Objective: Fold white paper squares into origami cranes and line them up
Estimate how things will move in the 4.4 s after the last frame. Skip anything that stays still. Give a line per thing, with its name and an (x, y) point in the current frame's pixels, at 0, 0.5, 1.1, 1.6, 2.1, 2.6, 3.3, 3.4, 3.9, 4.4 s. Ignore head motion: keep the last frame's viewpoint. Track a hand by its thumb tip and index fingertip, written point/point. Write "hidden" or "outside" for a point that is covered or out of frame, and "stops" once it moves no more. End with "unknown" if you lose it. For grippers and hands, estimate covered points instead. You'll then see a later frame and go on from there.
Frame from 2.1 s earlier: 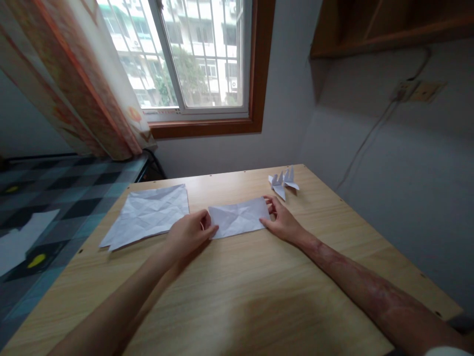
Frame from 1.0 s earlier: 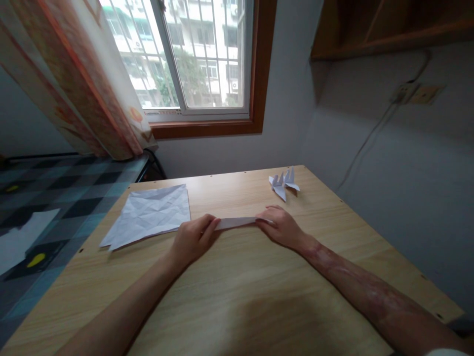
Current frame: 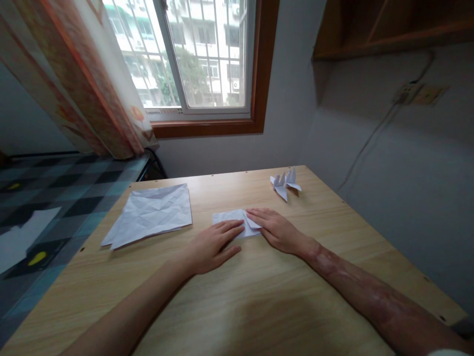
left hand: (239, 248)/(248, 229) (238, 246)/(244, 224) (234, 234)/(240, 224) (229, 232)/(237, 228) (243, 251)/(239, 232) (228, 230)/(228, 234) (227, 230)/(233, 219) (230, 235)/(242, 223) (233, 236)/(240, 227) (234, 238)/(241, 229)
right hand: (259, 227)/(244, 215) (244, 253)/(240, 216) (242, 247)/(237, 215) (254, 230)/(243, 222) (250, 243)/(246, 246) (251, 233)/(250, 214) (257, 218)/(260, 211) (258, 218)/(260, 213) (248, 247)/(238, 221) (234, 247)/(233, 211)

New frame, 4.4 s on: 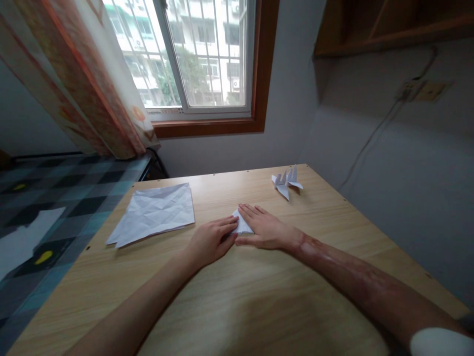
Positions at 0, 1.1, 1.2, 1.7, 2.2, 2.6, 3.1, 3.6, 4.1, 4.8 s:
white origami paper piece: (241, 223) (245, 222) (246, 222) (249, 216) (239, 225) (238, 222) (244, 231) stops
left hand: (236, 236)/(243, 228) (238, 233)/(244, 227) (240, 231)/(242, 227) (240, 216)/(244, 212) (224, 226)/(237, 220) (230, 226)/(231, 224) (232, 231)/(240, 231) (234, 231)/(240, 231) (235, 233)/(244, 230) (232, 230)/(242, 223)
right hand: (236, 245)/(235, 210) (259, 256)/(249, 227) (259, 252)/(249, 227) (251, 219)/(257, 202) (254, 222)/(243, 223) (251, 228)/(246, 227) (251, 223)/(249, 211) (250, 224)/(250, 214) (252, 222)/(251, 215) (250, 231)/(241, 222)

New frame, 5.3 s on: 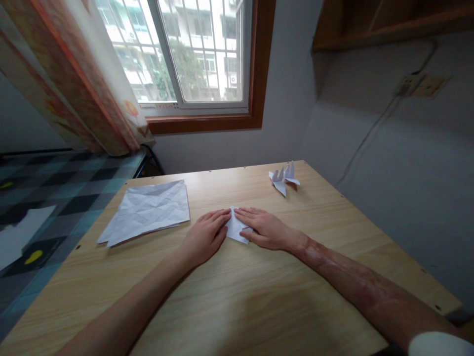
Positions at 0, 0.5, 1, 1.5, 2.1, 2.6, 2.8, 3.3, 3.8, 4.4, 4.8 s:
left hand: (227, 227)/(235, 218) (231, 231)/(230, 216) (229, 228)/(222, 222) (228, 227)/(230, 226) (235, 241)/(243, 237) (241, 246)/(244, 229) (238, 239)/(241, 236) (224, 223)/(226, 227) (231, 222)/(230, 224) (239, 227)/(239, 226) (226, 226)/(223, 228)
right hand: (241, 235)/(231, 216) (231, 235)/(231, 206) (246, 226)/(238, 210) (245, 226)/(237, 209) (246, 229)/(233, 217) (246, 224)/(241, 216) (245, 226)/(241, 218) (242, 245)/(234, 224) (247, 215)/(250, 218) (245, 214)/(245, 216) (244, 227)/(241, 209)

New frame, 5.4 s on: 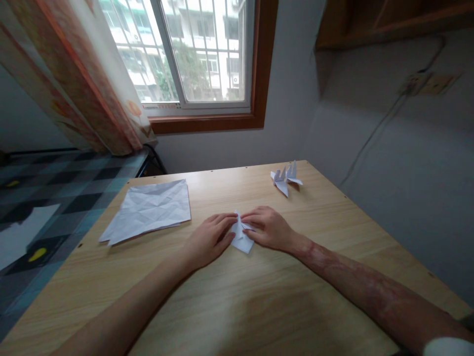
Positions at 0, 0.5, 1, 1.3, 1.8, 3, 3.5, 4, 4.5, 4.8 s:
left hand: (234, 233)/(241, 224) (235, 236)/(241, 215) (236, 233)/(240, 214) (238, 235)/(238, 214) (235, 239)/(237, 239) (235, 239)/(239, 237) (228, 236)/(239, 237) (228, 235)/(233, 235) (227, 234)/(234, 237) (231, 241)/(232, 241)
right hand: (244, 232)/(239, 224) (245, 230)/(233, 217) (245, 235)/(234, 225) (244, 237)/(240, 242) (244, 257)/(237, 241) (241, 239)/(243, 236) (255, 232)/(242, 234) (250, 231)/(239, 215) (249, 235)/(237, 225) (248, 231)/(252, 232)

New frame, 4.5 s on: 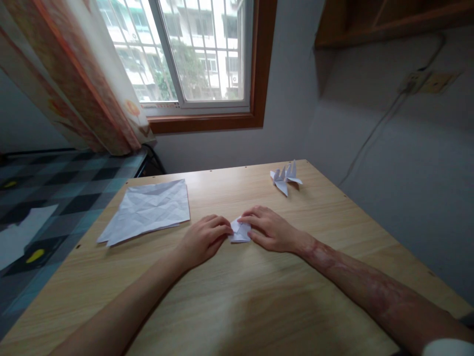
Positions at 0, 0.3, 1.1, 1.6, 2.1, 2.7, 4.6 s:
left hand: (226, 234)/(233, 237) (231, 241)/(232, 241) (228, 236)/(234, 234) (228, 233)/(236, 234) (228, 233)/(236, 234) (228, 233)/(236, 234) (237, 245)/(236, 233)
right hand: (248, 235)/(237, 225) (247, 231)/(252, 232) (250, 224)/(248, 216) (254, 216)/(256, 218) (251, 218)/(251, 218) (252, 216)/(250, 218) (246, 251)/(232, 232)

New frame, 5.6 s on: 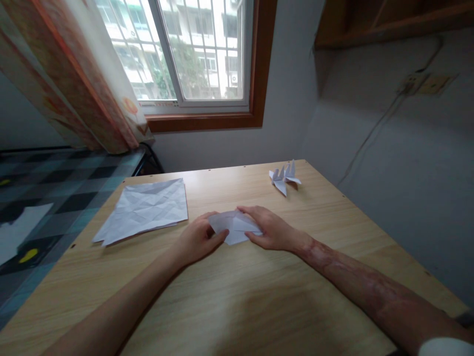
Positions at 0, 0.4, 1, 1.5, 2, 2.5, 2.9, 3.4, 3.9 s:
left hand: (228, 232)/(227, 234) (219, 214)/(220, 216) (223, 227)/(227, 230) (229, 230)/(231, 231) (227, 236)/(238, 236) (230, 235)/(236, 233) (232, 236)/(239, 233) (232, 235)/(238, 233) (231, 233)/(238, 228)
right hand: (248, 234)/(235, 210) (244, 243)/(231, 231) (246, 231)/(245, 232) (245, 229)/(247, 229) (245, 229)/(236, 213) (246, 230)/(235, 226) (243, 233)/(235, 230) (243, 236)/(240, 234) (242, 231)/(242, 233)

